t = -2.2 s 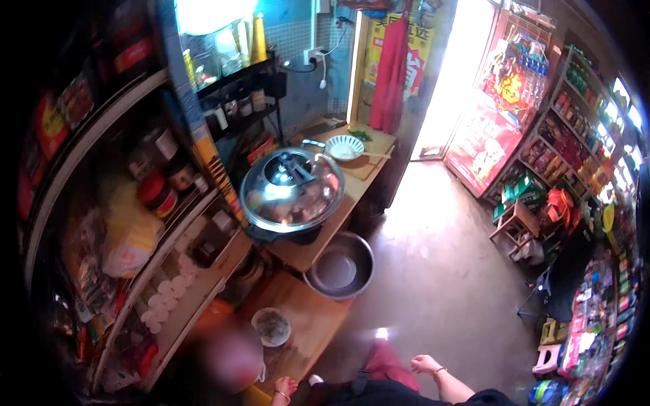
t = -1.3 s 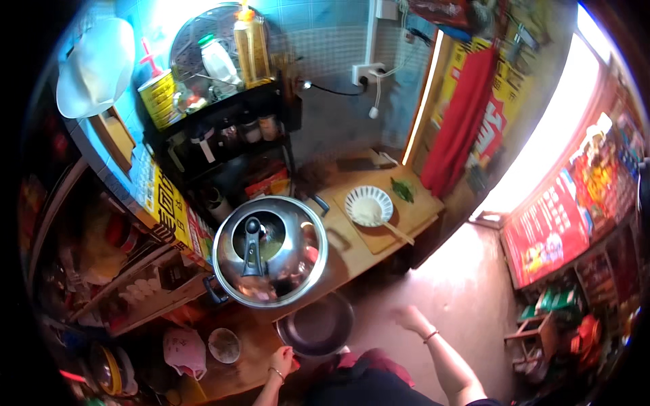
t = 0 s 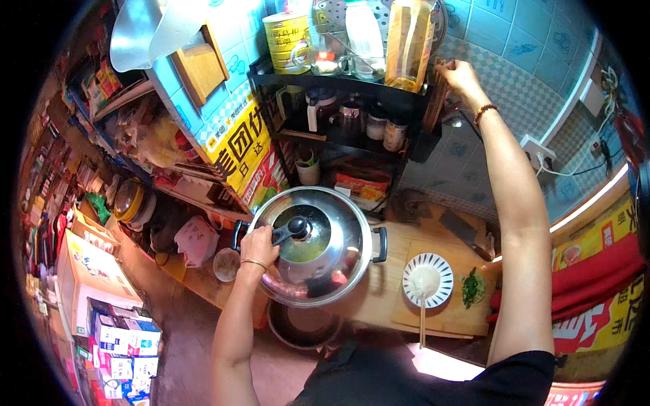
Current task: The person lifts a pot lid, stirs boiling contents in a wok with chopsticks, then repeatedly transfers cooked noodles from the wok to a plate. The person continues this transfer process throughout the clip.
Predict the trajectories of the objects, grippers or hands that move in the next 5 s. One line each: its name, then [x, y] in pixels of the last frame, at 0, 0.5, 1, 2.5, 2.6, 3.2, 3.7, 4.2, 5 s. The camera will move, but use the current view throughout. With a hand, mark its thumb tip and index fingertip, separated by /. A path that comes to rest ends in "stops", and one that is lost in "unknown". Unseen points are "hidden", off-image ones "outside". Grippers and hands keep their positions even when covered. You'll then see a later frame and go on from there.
domed steel pot lid with black handle: [310, 245] [308, 234] [269, 218] [223, 296] [223, 298] [252, 277] [315, 246] stops
pair of brown wooden chopsticks: [439, 93] [443, 100] [445, 101] [356, 265] [360, 264] [389, 256] [477, 310] [518, 388] [442, 318]
small yellow potato piece: hidden hidden hidden hidden hidden [340, 247] [412, 308] [391, 312] [359, 316]
left hand: [274, 245]/[270, 234] [259, 237]/[248, 230] [241, 241]/[241, 248] [231, 317]/[238, 307] [231, 318]/[238, 307] [244, 284]/[243, 289] [277, 242]/[265, 234] [288, 240]/[274, 231] [295, 242]/[281, 227]
right hand: [438, 66]/[444, 73] [439, 70]/[443, 71] [449, 71]/[456, 72] [373, 252]/[370, 256] [381, 252]/[377, 256] [429, 253]/[423, 255] [552, 299]/[539, 309] [578, 335]/[556, 349] [537, 301]/[524, 307]

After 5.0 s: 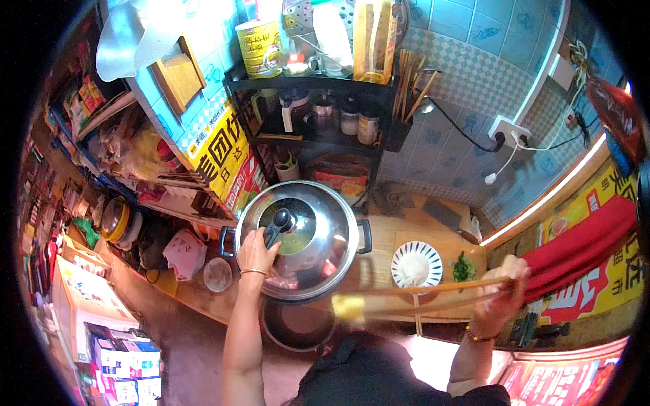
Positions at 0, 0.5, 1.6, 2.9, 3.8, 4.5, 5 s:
domed steel pot lid with black handle: [297, 240] [295, 225] [286, 327] [302, 328] stops
pair of brown wooden chopsticks: [432, 298] [425, 242] [380, 232] [401, 388] hidden hidden hidden
small yellow potato piece: [348, 307] [370, 225] [355, 210] outside hidden hidden hidden
left hand: [278, 243]/[263, 230] [266, 242]/[253, 232] [286, 337]/[276, 334] [288, 368]/[292, 372] [395, 374]/[390, 376] [394, 399]/[390, 401] [390, 403]/[386, 404]
right hand: [526, 269]/[514, 277] [482, 240]/[473, 244] [429, 230]/[422, 233] [452, 294]/[443, 309] unknown

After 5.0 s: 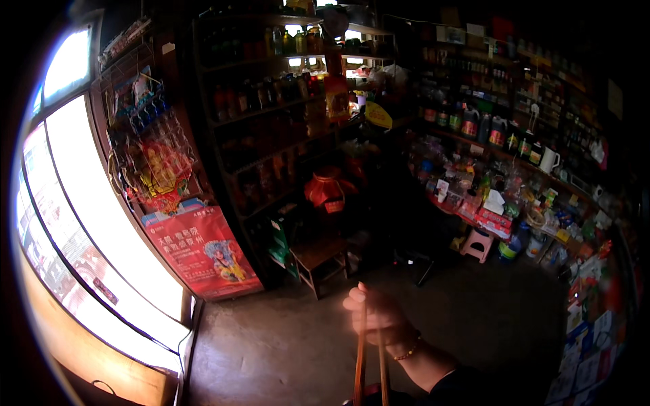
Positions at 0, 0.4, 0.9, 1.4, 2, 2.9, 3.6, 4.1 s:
pair of brown wooden chopsticks: [372, 360] [376, 355] [317, 388] outside outside hidden hidden hidden
right hand: [369, 291]/[370, 299] [363, 284]/[372, 302] [287, 310]/[286, 330] outside outside unknown

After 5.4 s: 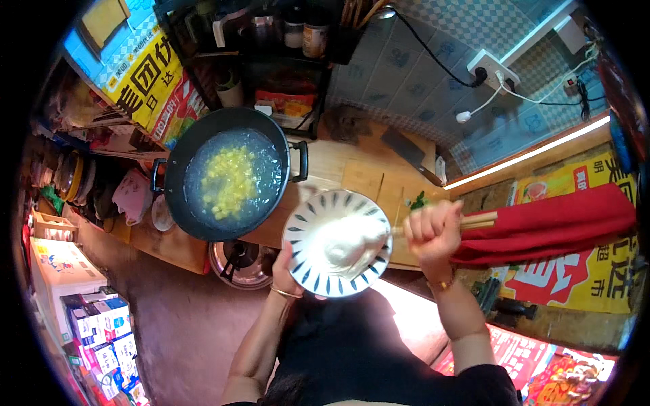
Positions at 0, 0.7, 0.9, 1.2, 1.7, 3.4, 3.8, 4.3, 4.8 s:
white bowl with blue stripes holding dough: [337, 244] [358, 245] [339, 244] [337, 235] [354, 230] [363, 213] stops
light wooden chopstick: [437, 228] [427, 230] [435, 244] [430, 246] [410, 250] [344, 244] [343, 240] [338, 236] [338, 236]
light wooden chopstick: [437, 223] [427, 225] [435, 239] [430, 242] [410, 243] [371, 240] [380, 237] [377, 237] [359, 248]
left hand: [285, 238]/[305, 224] [308, 240]/[324, 231] [291, 242]/[309, 231] [287, 232]/[308, 223] [307, 228]/[322, 220] [346, 251]/[347, 257] [334, 249]/[332, 253] [326, 249]/[321, 252] [319, 251]/[316, 253]
right hand: [458, 199]/[435, 231] [433, 209]/[413, 233] [454, 221]/[437, 249] [449, 220]/[433, 248] [403, 224]/[391, 249] [378, 252]/[377, 241] [391, 253]/[383, 237] [385, 251]/[380, 240] [375, 261]/[370, 247]

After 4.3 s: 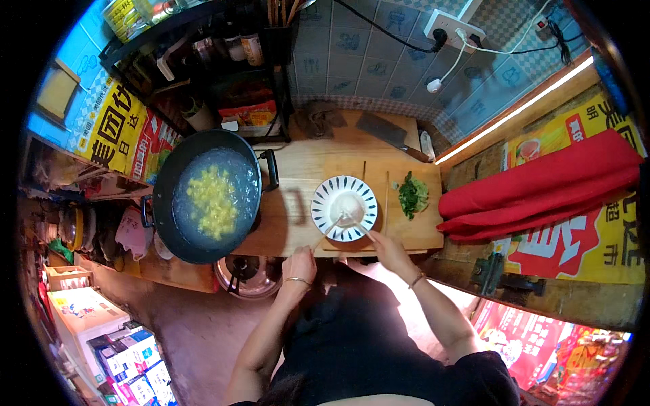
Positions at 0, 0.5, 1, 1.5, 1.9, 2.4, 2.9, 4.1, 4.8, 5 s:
light wooden chopstick: [325, 234] [324, 235] [323, 239] [329, 238] [335, 226] [339, 238] [323, 226] [190, 231] [201, 224] [200, 224]
light wooden chopstick: [364, 229] [346, 244] [364, 236] [371, 236] [369, 231] [373, 231] [364, 232] [225, 199] [217, 206] [217, 212]
left hand: [314, 251]/[310, 254] [307, 254]/[304, 257] [310, 261]/[311, 251] [315, 258]/[319, 242] [316, 256]/[321, 240] [323, 258]/[328, 243] [312, 251]/[311, 243] [187, 250]/[189, 248] [199, 243]/[202, 243] [197, 242]/[201, 244]
right hand: [374, 242]/[366, 231] [364, 255]/[357, 242] [371, 249]/[367, 239] [381, 249]/[372, 243] [384, 246]/[371, 246] [388, 243]/[375, 239] [375, 246]/[372, 246] [240, 204]/[243, 207] [237, 212]/[231, 208] [236, 216]/[230, 212]

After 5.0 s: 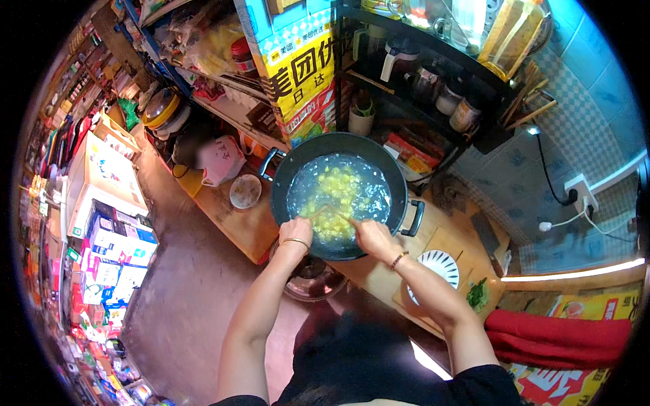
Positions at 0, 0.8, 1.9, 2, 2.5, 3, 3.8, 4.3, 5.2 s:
light wooden chopstick: [316, 213] [311, 213] [307, 210] [307, 211] [306, 208] [292, 219] [313, 228] [300, 212] [323, 222]
light wooden chopstick: [343, 216] [334, 217] [332, 218] [328, 222] [338, 209] [330, 213] [339, 211] [347, 206] [344, 210]
left hand: [304, 226]/[302, 229] [302, 221]/[300, 219] [297, 215]/[296, 216] [297, 216]/[297, 217] [295, 217]/[292, 221] [282, 235]/[279, 236] [292, 249]/[290, 246] [289, 228]/[286, 229] [302, 238]/[302, 235]
right hand: [359, 232]/[354, 225] [357, 232]/[350, 223] [352, 238]/[345, 225] [349, 241]/[342, 229] [354, 234]/[348, 221] [354, 228]/[348, 218] [361, 227]/[353, 230] [359, 220]/[360, 217] [358, 217]/[360, 221]

